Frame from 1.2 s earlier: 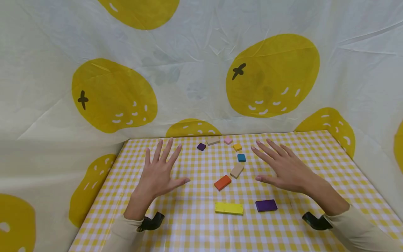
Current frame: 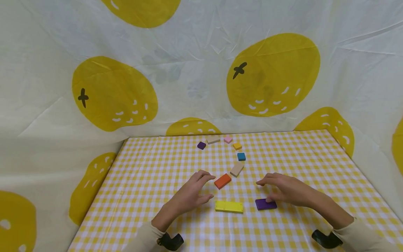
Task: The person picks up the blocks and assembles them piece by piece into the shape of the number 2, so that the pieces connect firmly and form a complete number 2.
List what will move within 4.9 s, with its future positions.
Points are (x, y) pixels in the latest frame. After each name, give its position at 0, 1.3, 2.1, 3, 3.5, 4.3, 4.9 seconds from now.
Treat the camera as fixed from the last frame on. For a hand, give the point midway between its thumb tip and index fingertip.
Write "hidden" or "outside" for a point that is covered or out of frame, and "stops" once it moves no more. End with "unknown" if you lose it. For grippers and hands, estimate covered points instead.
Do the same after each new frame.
long yellow block: (229, 206) (232, 206) (235, 206) (234, 205) (235, 205) (235, 203) (235, 196)
purple rectangular block: (266, 204) (262, 204) (258, 203) (256, 203) (256, 203) (256, 201) (255, 194)
left hand: (219, 188) (233, 209) (237, 208) (237, 208) (237, 207) (237, 204) (237, 199)
right hand: (267, 194) (264, 207) (258, 206) (250, 209) (251, 209) (250, 206) (250, 199)

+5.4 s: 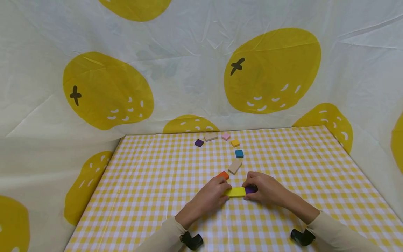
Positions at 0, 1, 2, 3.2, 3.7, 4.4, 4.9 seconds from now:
left hand: (235, 195) (234, 194) (228, 175) (228, 178) (231, 178) (233, 178) (235, 179)

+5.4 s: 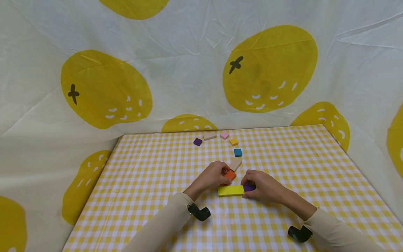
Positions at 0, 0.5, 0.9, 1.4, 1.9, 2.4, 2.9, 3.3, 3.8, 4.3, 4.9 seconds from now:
left hand: (235, 178) (236, 177) (236, 178) (236, 178) (236, 178) (243, 179) (251, 190) stops

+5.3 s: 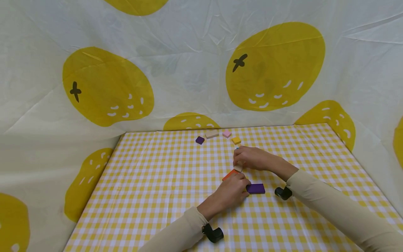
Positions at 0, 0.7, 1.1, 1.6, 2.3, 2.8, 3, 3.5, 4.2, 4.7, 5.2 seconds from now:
right hand: (243, 168) (243, 169) (243, 169) (243, 169) (243, 165) (243, 151) (244, 151) (245, 154) (245, 156) stops

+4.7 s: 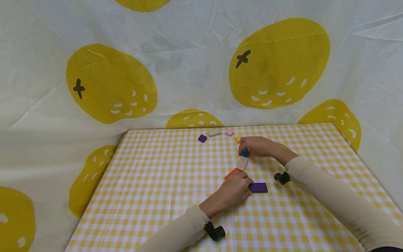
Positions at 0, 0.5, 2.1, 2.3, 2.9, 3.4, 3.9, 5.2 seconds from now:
right hand: (249, 154) (248, 155) (245, 138) (245, 137) (242, 139) (243, 140) (246, 143) (246, 147)

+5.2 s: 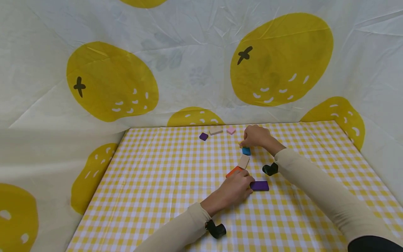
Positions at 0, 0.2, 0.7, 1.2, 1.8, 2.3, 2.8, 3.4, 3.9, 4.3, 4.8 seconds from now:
small pink square block: (231, 131) (231, 131) (231, 131) (231, 131) (230, 130) (230, 131) (230, 131) (232, 135) (235, 137) (236, 139) (236, 140)
right hand: (248, 145) (249, 146) (249, 143) (241, 132) (235, 128) (234, 129) (235, 130) (236, 134) (238, 137) stops

